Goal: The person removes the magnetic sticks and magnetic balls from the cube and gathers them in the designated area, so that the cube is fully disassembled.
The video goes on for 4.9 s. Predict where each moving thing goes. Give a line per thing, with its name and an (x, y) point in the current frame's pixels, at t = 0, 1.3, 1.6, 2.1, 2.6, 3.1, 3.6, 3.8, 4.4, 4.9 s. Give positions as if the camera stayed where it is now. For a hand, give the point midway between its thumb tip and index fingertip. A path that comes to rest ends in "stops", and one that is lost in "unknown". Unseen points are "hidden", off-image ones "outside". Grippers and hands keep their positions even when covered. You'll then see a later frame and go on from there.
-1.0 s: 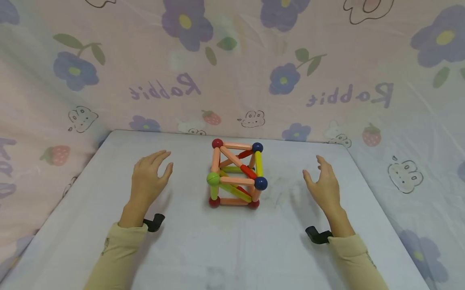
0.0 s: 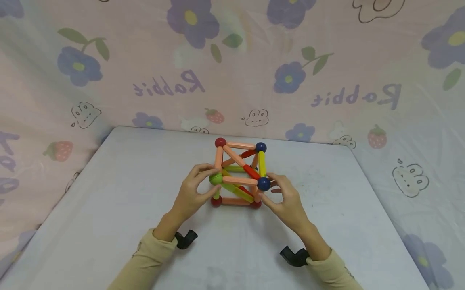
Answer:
dark blue magnetic ball: (264, 184) (264, 184) (264, 185) (263, 185) (267, 185) (268, 186) (272, 187) (281, 185) (283, 169) (278, 163)
right hand: (265, 187) (260, 183) (260, 182) (259, 181) (261, 182) (265, 182) (268, 184) (274, 181) (282, 169) (279, 162)

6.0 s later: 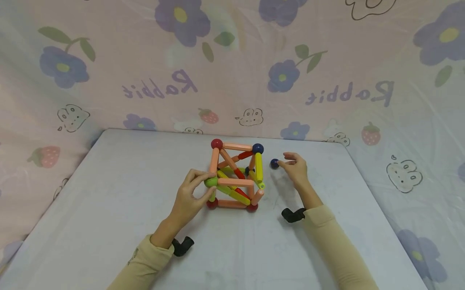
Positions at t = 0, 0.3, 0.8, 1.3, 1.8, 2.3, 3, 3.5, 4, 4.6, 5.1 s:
long peach magnetic stick: (235, 182) (235, 182) (235, 182) (230, 183) (232, 184) (255, 185) (276, 185) (274, 186) (270, 187) stops
right hand: (284, 158) (276, 160) (229, 184) (222, 186) (225, 185) (248, 181) (273, 175) (273, 175) (272, 178) (270, 179) (272, 169)

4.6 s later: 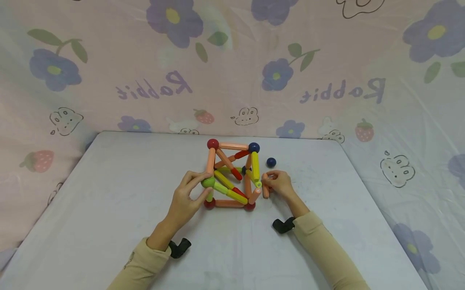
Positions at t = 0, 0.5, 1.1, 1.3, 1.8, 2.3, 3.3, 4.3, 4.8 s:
long yellow magnetic stick: (255, 167) (255, 167) (256, 167) (256, 167) (262, 161) (266, 168) (273, 186) stops
right hand: (267, 178) (268, 167) (260, 154) (259, 154) (261, 154) (267, 166) (273, 176) (256, 199) (247, 204)

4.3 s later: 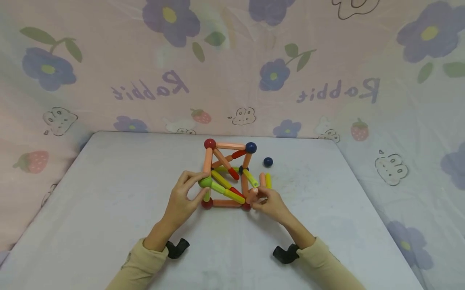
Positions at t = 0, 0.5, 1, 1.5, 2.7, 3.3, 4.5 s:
long peach magnetic stick: (251, 196) (249, 197) (250, 195) (261, 193) (275, 183) stops
right hand: (253, 199) (244, 204) (244, 204) (259, 200) (278, 189) (276, 189) (249, 184)

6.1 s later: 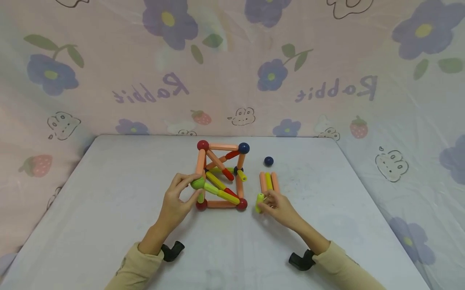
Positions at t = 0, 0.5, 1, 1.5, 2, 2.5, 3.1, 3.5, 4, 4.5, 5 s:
short lime green magnetic stick: (259, 203) (266, 217) (267, 221) stops
long yellow magnetic stick: (242, 175) (242, 175) (242, 175) (242, 175) (242, 175) (242, 176) (250, 176) (250, 174) (255, 174) (273, 176) (283, 182)
right hand: (261, 203) (267, 218) (269, 223) (269, 209) (251, 176) (242, 171) (246, 171) (246, 172) (254, 169) (272, 169) (282, 174)

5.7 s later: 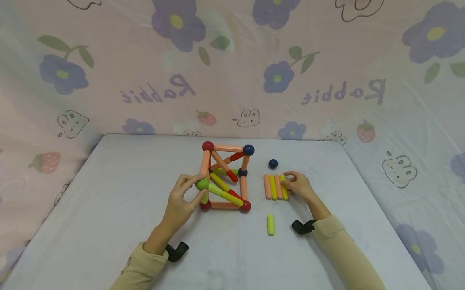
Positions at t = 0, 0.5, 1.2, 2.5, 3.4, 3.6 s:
short red magnetic stick: (232, 176) (232, 176) (232, 176) (233, 177) (251, 196) (258, 199)
right hand: (286, 179) (277, 178) (241, 179) (232, 175) (250, 190) (257, 194)

